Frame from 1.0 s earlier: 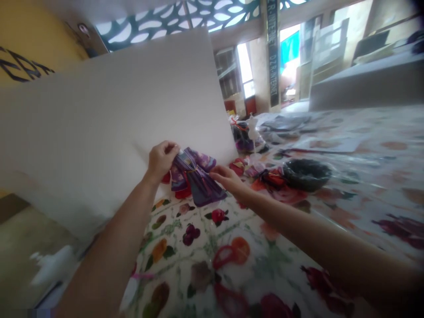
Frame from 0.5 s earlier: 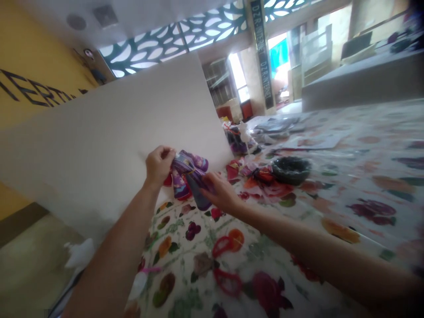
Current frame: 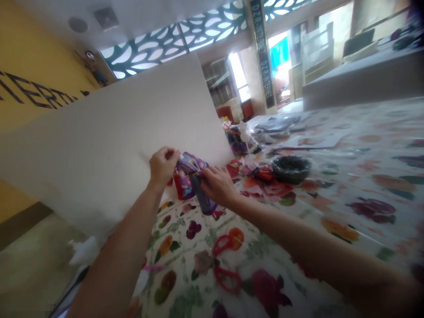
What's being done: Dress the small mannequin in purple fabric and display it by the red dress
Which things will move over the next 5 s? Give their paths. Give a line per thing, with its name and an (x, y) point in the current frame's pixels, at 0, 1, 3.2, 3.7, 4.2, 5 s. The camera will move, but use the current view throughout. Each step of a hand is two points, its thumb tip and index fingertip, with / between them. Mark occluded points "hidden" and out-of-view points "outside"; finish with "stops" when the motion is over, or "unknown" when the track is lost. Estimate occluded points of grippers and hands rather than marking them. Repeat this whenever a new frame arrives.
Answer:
small mannequin in purple dress: (197, 182) (200, 187) (200, 203) (202, 203) (202, 203) (201, 199)
left hand: (179, 151)/(177, 153) (188, 156)/(188, 157) unknown
right hand: (202, 181)/(202, 179) (196, 152)/(198, 145) (180, 174)/(174, 177) (181, 174)/(175, 175) (179, 174)/(174, 176) (177, 169)/(181, 176)

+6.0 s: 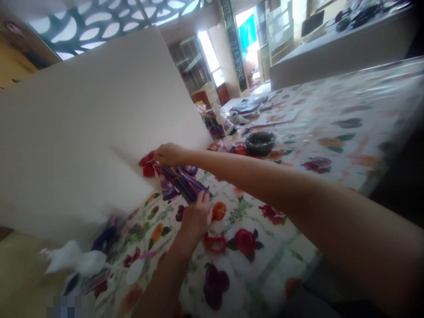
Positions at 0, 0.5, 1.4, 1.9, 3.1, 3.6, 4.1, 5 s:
left hand: (210, 207)/(210, 199) (187, 199)/(186, 199) (170, 155)/(168, 152) (166, 156)/(166, 153) (165, 156)/(166, 154) (171, 156)/(171, 156) (172, 156)/(173, 157) (177, 161)/(172, 158)
right hand: (155, 158)/(159, 162) (159, 157)/(158, 145) (202, 195)/(204, 190) (205, 187)/(202, 184) (198, 180)/(197, 181) (200, 183)/(199, 183) (199, 184)/(200, 185) (197, 183)/(196, 184)

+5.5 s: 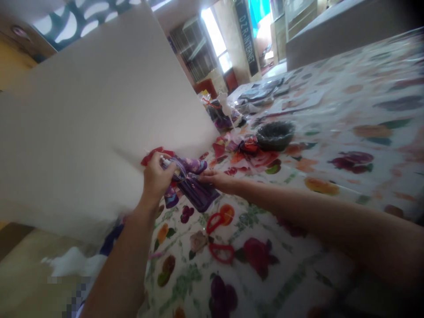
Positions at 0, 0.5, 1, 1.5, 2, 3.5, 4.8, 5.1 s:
small mannequin in purple dress: (191, 185) (192, 184) (192, 183) (190, 182) (190, 183) (188, 183) (182, 182) (181, 179)
left hand: (174, 163)/(170, 159) (174, 163)/(171, 159) (174, 163)/(172, 159) (174, 163)/(172, 158) (175, 163)/(172, 159) (173, 164)/(172, 159) (160, 155)/(163, 154) (157, 151)/(160, 149)

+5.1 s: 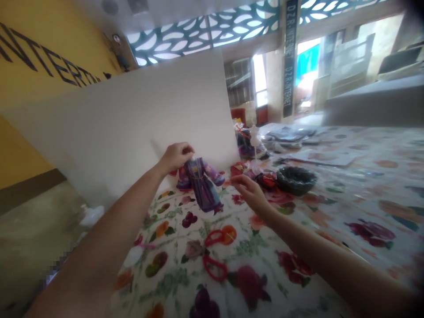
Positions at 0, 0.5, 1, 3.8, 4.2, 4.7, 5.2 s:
small mannequin in purple dress: (202, 185) (203, 164) (210, 159) (207, 163) (214, 159) (219, 158) (223, 158)
left hand: (192, 155)/(194, 155) (191, 141)/(192, 139) (198, 137)/(199, 135) (198, 137)/(198, 135) (206, 137)/(207, 136) (212, 138)/(212, 138) (216, 138)/(216, 135)
right hand: (234, 185)/(231, 182) (246, 193)/(243, 190) (252, 187)/(250, 186) (234, 197)/(226, 202) stops

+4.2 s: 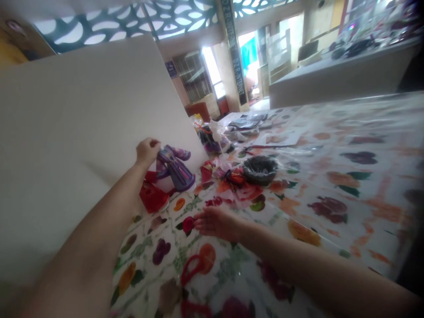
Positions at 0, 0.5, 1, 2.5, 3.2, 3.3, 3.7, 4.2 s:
small mannequin in purple dress: (176, 168) (182, 164) (185, 162) (189, 156) (195, 159) (195, 160) (193, 161) (184, 157)
left hand: (159, 145)/(160, 144) (168, 144)/(169, 143) (173, 142)/(173, 139) (169, 128)/(169, 127) (171, 125)/(171, 123) (171, 126)/(170, 125) (170, 129)/(170, 127) (163, 129)/(163, 128)
right hand: (204, 209)/(196, 219) (204, 209)/(197, 217) (205, 208)/(197, 217) (210, 193)/(212, 190) (215, 189)/(210, 186) (213, 190)/(209, 186) (213, 193)/(208, 188) (214, 190)/(215, 192)

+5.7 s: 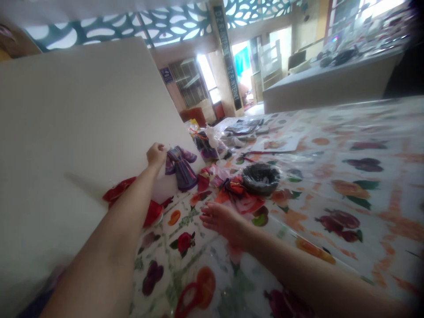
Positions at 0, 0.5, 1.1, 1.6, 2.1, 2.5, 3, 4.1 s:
small mannequin in red dress: (144, 207) (144, 207) (144, 207) (144, 207) (131, 205) (130, 207) (133, 207) (153, 190)
left hand: (165, 149)/(165, 147) (170, 147)/(169, 147) (167, 150)/(167, 149) (166, 148)/(165, 148) (113, 167)/(112, 170) (115, 177)/(114, 180) (118, 180)/(116, 182) (136, 164)/(135, 167)

